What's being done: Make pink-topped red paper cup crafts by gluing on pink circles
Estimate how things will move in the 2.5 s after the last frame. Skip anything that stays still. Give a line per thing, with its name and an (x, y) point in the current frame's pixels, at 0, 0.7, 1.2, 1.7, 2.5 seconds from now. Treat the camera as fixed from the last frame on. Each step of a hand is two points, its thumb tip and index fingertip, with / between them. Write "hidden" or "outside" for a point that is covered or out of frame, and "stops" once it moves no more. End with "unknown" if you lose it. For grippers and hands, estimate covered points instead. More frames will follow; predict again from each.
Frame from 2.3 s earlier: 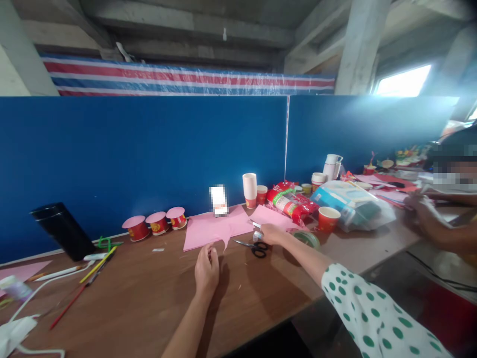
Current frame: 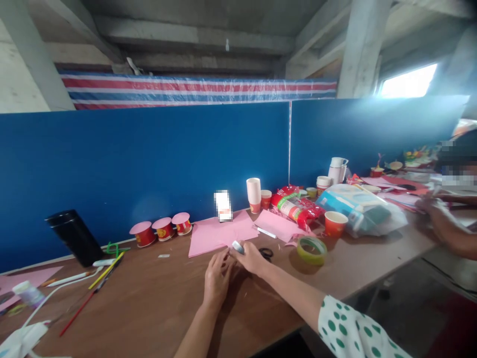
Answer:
white glue stick: (238, 247) (234, 250) (230, 253) stops
left hand: (231, 262)/(230, 250) (218, 254)/(215, 250) (219, 255)/(217, 252) stops
right hand: (229, 251)/(235, 256) (234, 257)/(234, 251) (233, 260)/(230, 252) stops

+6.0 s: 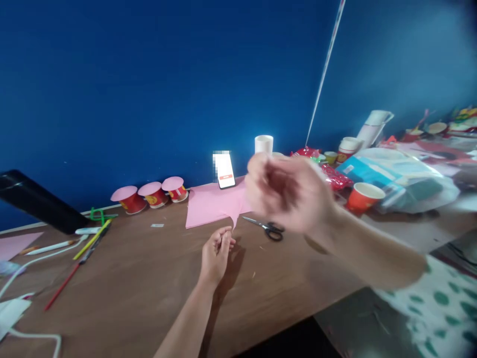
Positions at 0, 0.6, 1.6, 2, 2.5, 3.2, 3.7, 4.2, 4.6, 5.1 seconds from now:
red paper cup: hidden (264, 147) (225, 177) (219, 227) (215, 226) (215, 232) (201, 234) (194, 235) (196, 235) (199, 233)
left hand: (231, 232)/(232, 228) (231, 231)/(235, 229) (230, 233)/(231, 226) (217, 232)/(225, 228) (212, 227)/(220, 221) (215, 231)/(224, 227) (194, 230)/(205, 224) (185, 231)/(196, 223) (189, 231)/(199, 225) (191, 230)/(201, 224)
right hand: (260, 154)/(248, 169) (261, 146)/(261, 148) (235, 184)/(233, 191) (225, 250)/(217, 246) (234, 234)/(233, 220) (238, 238)/(228, 234) (236, 235)/(231, 228) (261, 217)/(263, 211) (235, 216)/(238, 211) unknown

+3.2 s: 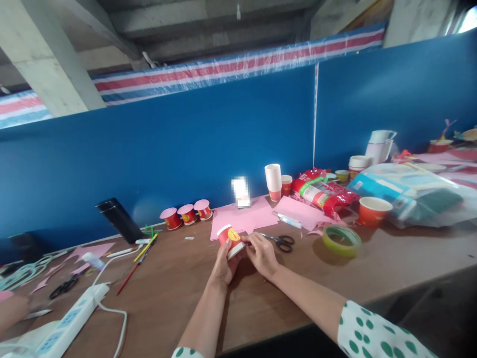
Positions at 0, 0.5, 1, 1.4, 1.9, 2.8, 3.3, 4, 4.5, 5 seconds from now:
red paper cup: (231, 240) (221, 242) (216, 243) (217, 243) (219, 242) (227, 241) stops
left hand: (231, 239)/(238, 236) (216, 239)/(224, 234) (210, 239)/(218, 234) (212, 239)/(219, 235) (214, 239)/(221, 234) (223, 238)/(230, 233) (224, 237)/(230, 234) (224, 237)/(230, 236) (224, 237)/(230, 236) (229, 238)/(230, 233)
right hand: (250, 247)/(242, 242) (248, 244)/(244, 239) (271, 231)/(273, 226) (249, 231)/(252, 227) unknown

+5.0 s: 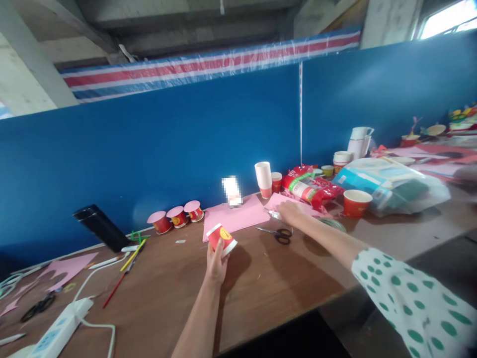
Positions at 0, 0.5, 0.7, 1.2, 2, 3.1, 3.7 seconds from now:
white glue stick: (274, 214) (270, 214) (254, 218) (248, 232) (253, 238) (251, 233) (251, 237)
red paper cup: (221, 240) (232, 239) (230, 241) (235, 243) stops
left hand: (222, 238)/(222, 232) (238, 245)/(228, 234) (237, 247)/(222, 231) (237, 234)/(232, 223) (240, 231)/(241, 230) (240, 227)/(238, 224) (244, 230)/(241, 228)
right hand: (277, 213)/(278, 211) (273, 216)/(273, 212) (258, 221)/(256, 220) (248, 238)/(244, 232) (247, 243)/(244, 242) (248, 238)/(246, 233) (247, 241)/(243, 232)

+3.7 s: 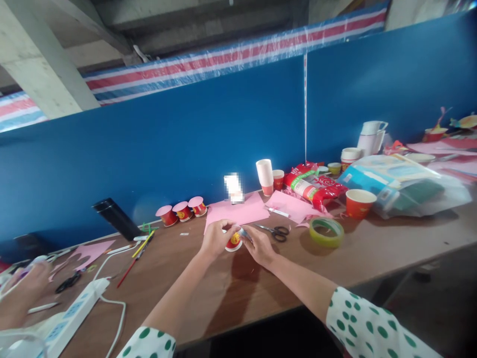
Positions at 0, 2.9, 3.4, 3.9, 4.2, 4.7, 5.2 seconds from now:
white glue stick: (243, 234) (280, 217) (273, 215) (275, 222) (275, 222) (270, 221) (277, 216)
white pen: (279, 212) (279, 212) (274, 207) (268, 202) (238, 242) (239, 252) (238, 250)
left hand: (239, 227)/(238, 224) (249, 272)/(252, 260) (249, 273)/(251, 261) (248, 273)/(251, 261) (247, 267)/(243, 249) (246, 261)/(245, 251) (245, 258)/(245, 251)
right hand: (242, 237)/(239, 229) (280, 194)/(282, 196) (270, 214)/(274, 214) (269, 202)/(272, 203) (244, 248)/(243, 245) (274, 220)/(273, 218) (264, 215)/(265, 214)

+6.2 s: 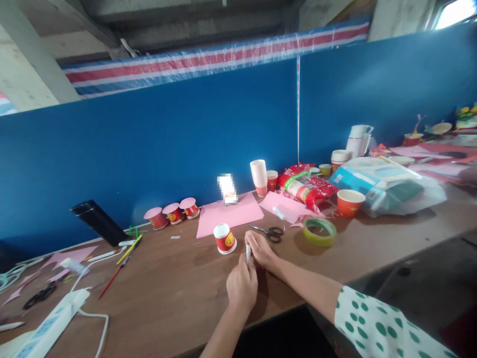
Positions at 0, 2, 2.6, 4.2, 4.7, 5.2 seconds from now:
white pen: (248, 254) hidden (217, 265) (242, 230) stops
right hand: (248, 233)/(249, 245) (271, 226)/(269, 219) (236, 250)/(234, 253) (241, 236)/(243, 237) (236, 242)/(236, 239) (239, 240)/(237, 236)

